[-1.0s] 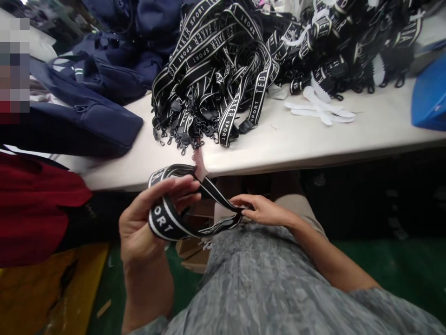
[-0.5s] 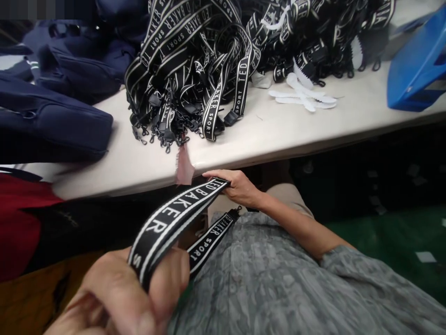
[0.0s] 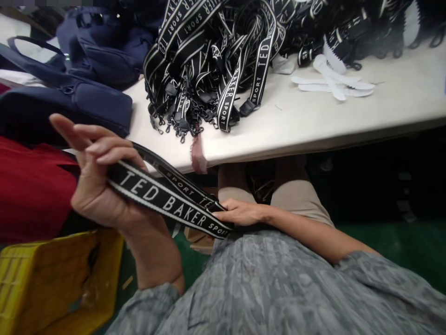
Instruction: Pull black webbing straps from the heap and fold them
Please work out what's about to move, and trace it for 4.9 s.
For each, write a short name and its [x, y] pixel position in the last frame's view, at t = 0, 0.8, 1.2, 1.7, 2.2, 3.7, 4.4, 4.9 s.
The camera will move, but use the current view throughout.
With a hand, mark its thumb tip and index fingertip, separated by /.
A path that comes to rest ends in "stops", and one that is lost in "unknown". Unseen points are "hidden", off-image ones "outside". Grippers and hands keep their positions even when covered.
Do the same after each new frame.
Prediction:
black lettered webbing strap: [167, 198] [174, 165] [165, 150] [160, 158] [147, 157] [204, 172] [205, 166] [221, 172]
right hand: [211, 215]/[206, 232] [214, 210]/[208, 181] [230, 196]/[218, 187] [232, 202]/[229, 196] [223, 184]/[223, 187] [225, 179]/[214, 160] [223, 177]/[216, 159] [221, 189]/[220, 171]

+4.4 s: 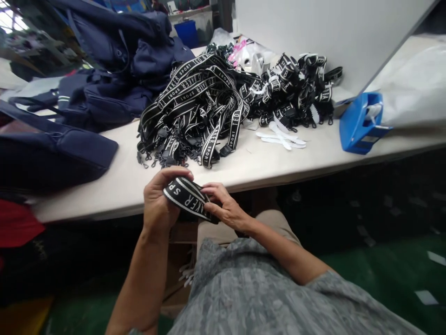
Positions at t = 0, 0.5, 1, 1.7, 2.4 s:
black lettered webbing strap: [190, 198] [203, 204] [196, 196] [212, 186] [179, 172]
left hand: [190, 184]/[187, 176] [200, 179]/[197, 170] [188, 172]/[185, 166] [207, 186]/[219, 186] [194, 172]/[196, 173]
right hand: [205, 208]/[199, 193] [202, 219]/[202, 203] [203, 211]/[199, 192] [214, 196]/[219, 177] [220, 203]/[217, 187]

